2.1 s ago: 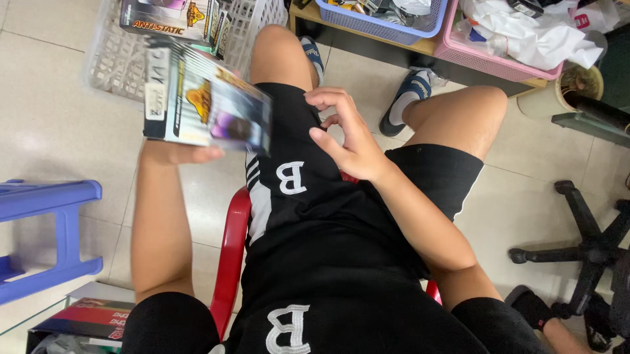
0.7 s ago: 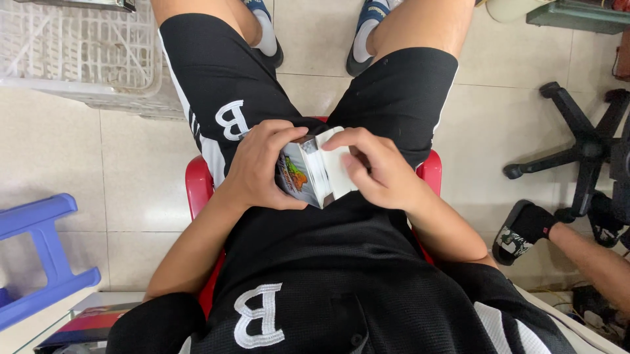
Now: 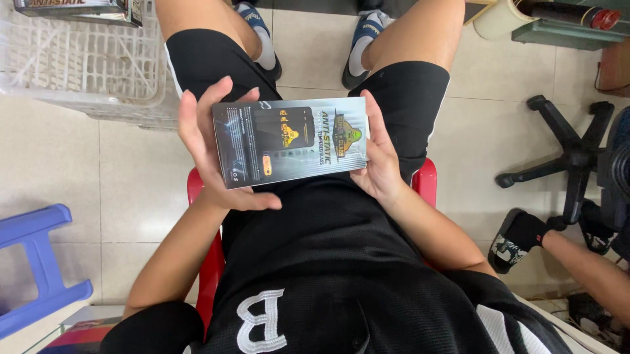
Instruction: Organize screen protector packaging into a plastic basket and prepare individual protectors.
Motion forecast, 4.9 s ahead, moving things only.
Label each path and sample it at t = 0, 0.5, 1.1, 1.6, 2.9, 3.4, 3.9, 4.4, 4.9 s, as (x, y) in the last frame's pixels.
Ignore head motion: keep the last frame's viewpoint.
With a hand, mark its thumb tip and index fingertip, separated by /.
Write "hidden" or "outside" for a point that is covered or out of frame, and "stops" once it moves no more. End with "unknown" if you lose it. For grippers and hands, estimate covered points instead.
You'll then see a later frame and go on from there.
anti-static screen protector box: (290, 142) (251, 184) (164, 136) (258, 129) (270, 137) stops
stack of white-sleeved protectors: hidden (348, 160) (402, 132) (398, 151) (409, 152) stops
white protector sleeve: hidden hidden hidden hidden (394, 152) (370, 181) (365, 175) (344, 140) (331, 155)
black Super Glass screen protector: hidden hidden hidden hidden hidden hidden (391, 185) (526, 122) (480, 164)
left hand: (282, 203)/(184, 96) (232, 276)/(135, 122) (47, 186)/(26, 92) (236, 147)/(201, 108) (332, 201)/(352, 113) (354, 208)/(388, 167) (359, 205)/(391, 152) (349, 155)/(372, 159) (346, 148)/(343, 128)
right hand: (359, 133)/(368, 90) (389, 133)/(329, 122) (432, 138)/(424, 108) (418, 145)/(419, 132) (436, 125)/(467, 91) (398, 189)/(405, 166) (407, 183)/(412, 163) outside/(606, 126) (601, 128)/(562, 114)

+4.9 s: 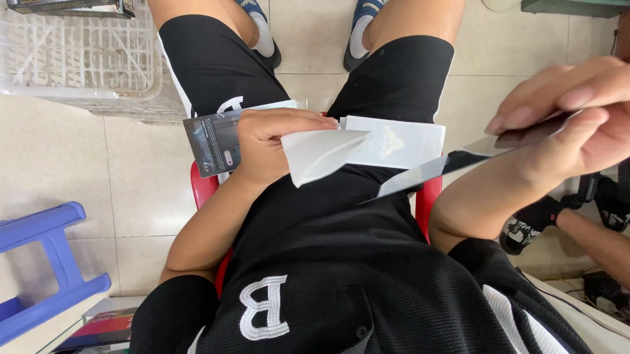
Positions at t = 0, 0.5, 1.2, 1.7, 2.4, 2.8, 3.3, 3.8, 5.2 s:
white protector sleeve: (317, 152) (310, 102) (233, 93) (212, 74) (267, 87) (291, 98) (307, 120) (327, 130) (333, 125)
black Super Glass screen protector: (472, 155) (345, 129) (280, 93) (259, 80) (310, 102) (329, 121) (343, 132) (418, 98) (432, 123)
left hand: (332, 144)/(328, 124) (307, 117)/(345, 120) (235, 97)/(318, 98) (215, 78)/(260, 40) (268, 89)/(317, 96) (294, 100)/(347, 123) (311, 133)/(349, 131) (320, 121)/(319, 111) (328, 133)/(314, 117)
right hand: (602, 111)/(560, 98) (391, 62)/(391, 68) (336, 162)/(304, 96) (297, 229)/(256, 175) (342, 155)/(283, 92) (375, 90)/(319, 27) (364, 92)/(367, 51) (484, 59)/(512, 38) (498, 120)/(556, 107)

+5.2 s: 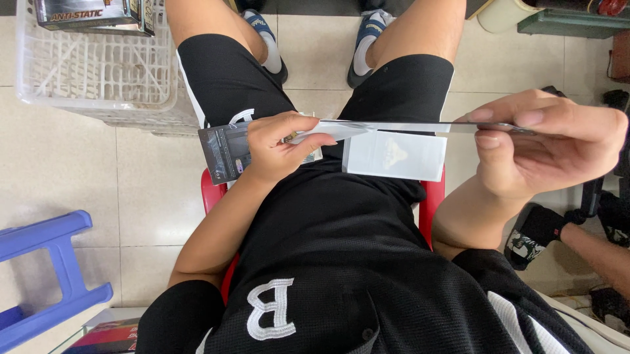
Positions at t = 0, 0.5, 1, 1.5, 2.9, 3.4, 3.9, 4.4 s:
white protector sleeve: (335, 130) (338, 142) (342, 135) (346, 137) (321, 140) (332, 174) (337, 84) (328, 98)
black Super Glass screen protector: (428, 126) (426, 121) (436, 112) (420, 121) (383, 134) (389, 143) (394, 151) (396, 142)
left hand: (330, 138)/(317, 122) (323, 134)/(329, 127) (333, 139)/(325, 127) (335, 134)/(335, 114) (318, 145)/(298, 126) (311, 184)/(335, 174) (306, 79)/(292, 75) (311, 109)/(285, 95)
right hand: (490, 123)/(543, 109) (476, 109)/(536, 87) (488, 105)/(546, 94) (477, 107)/(503, 91) (346, 125)/(357, 98) (359, 185)/(358, 176) (372, 124)/(377, 75) (367, 93)/(368, 91)

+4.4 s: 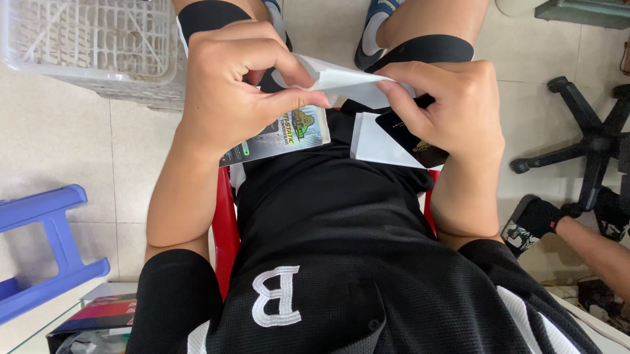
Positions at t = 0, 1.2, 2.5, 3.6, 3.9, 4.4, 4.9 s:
white protector sleeve: (346, 85) (308, 61) (345, 111) (334, 115) (335, 106) (341, 106) (347, 137)
black Super Glass screen protector: (413, 136) (421, 141) (476, 78) (432, 82) (435, 77) (410, 85) (389, 87)
left hand: (328, 96)/(302, 79) (275, 17)/(273, 25) (344, 98)/(334, 96) (346, 92)/(328, 60) (347, 117)/(341, 98) (352, 112)/(344, 98) (348, 177)/(372, 165)
right hand: (386, 81)/(389, 79) (536, 26)/(475, 62) (596, 79)/(578, 58) (497, 63)/(500, 66) (503, 56)/(535, 31) (448, 70)/(462, 43) (390, 82)/(422, 35)

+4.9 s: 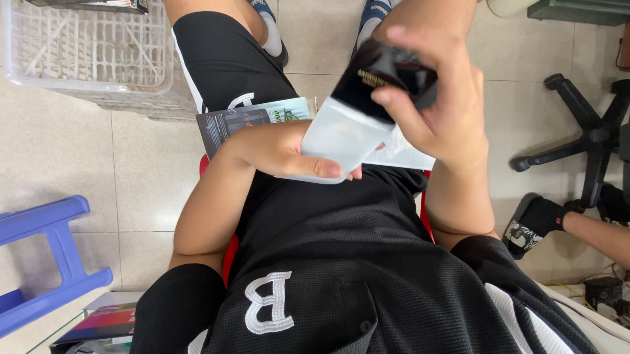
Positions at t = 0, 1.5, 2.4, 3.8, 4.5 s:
anti-static screen protector box: (248, 119) (281, 137) (266, 115) (286, 132) (268, 121)
stack of white-sleeved protectors: (402, 153) (402, 153) (402, 153) (402, 153) (398, 136)
white protector sleeve: (337, 141) (348, 87) (383, 99) (329, 127) hidden
left hand: (339, 180)/(363, 167) (281, 170)/(289, 116) (293, 141)/(277, 61) (311, 168)/(279, 92) (290, 156)/(283, 80)
right hand: (374, 85)/(401, 38) (397, 79)/(410, 61) (437, 98)/(469, 83) (379, 118)/(376, 81) (409, 145)/(443, 96)

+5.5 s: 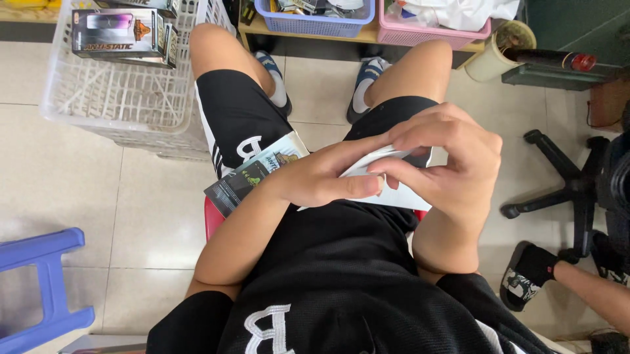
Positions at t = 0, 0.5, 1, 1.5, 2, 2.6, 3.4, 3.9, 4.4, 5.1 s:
white protector sleeve: (369, 163) (358, 171) (354, 179) (335, 140) (331, 150) (306, 194) (251, 71) (307, 89) (326, 96) (345, 118)
black Super Glass screen protector: hidden hidden hidden (420, 197) (356, 170) (315, 117) (300, 102) (339, 129) (347, 139) (392, 113)
left hand: (378, 188)/(410, 148) (372, 200)/(391, 156) (360, 201)/(380, 165) (352, 156)/(368, 134) (330, 154)/(386, 158) (267, 88)/(347, 93) (245, 78)/(330, 76) (301, 92)/(355, 91) (322, 97)/(376, 123) (340, 124)/(356, 124)
right hand: (367, 162)/(404, 141) (375, 173)/(386, 162) (385, 170)/(396, 155) (527, 195)/(523, 174) (389, 115)/(390, 111) (338, 181)/(333, 121) (310, 229)/(284, 181) (362, 180)/(323, 104) (398, 128)/(345, 70) (439, 89)/(452, 84)

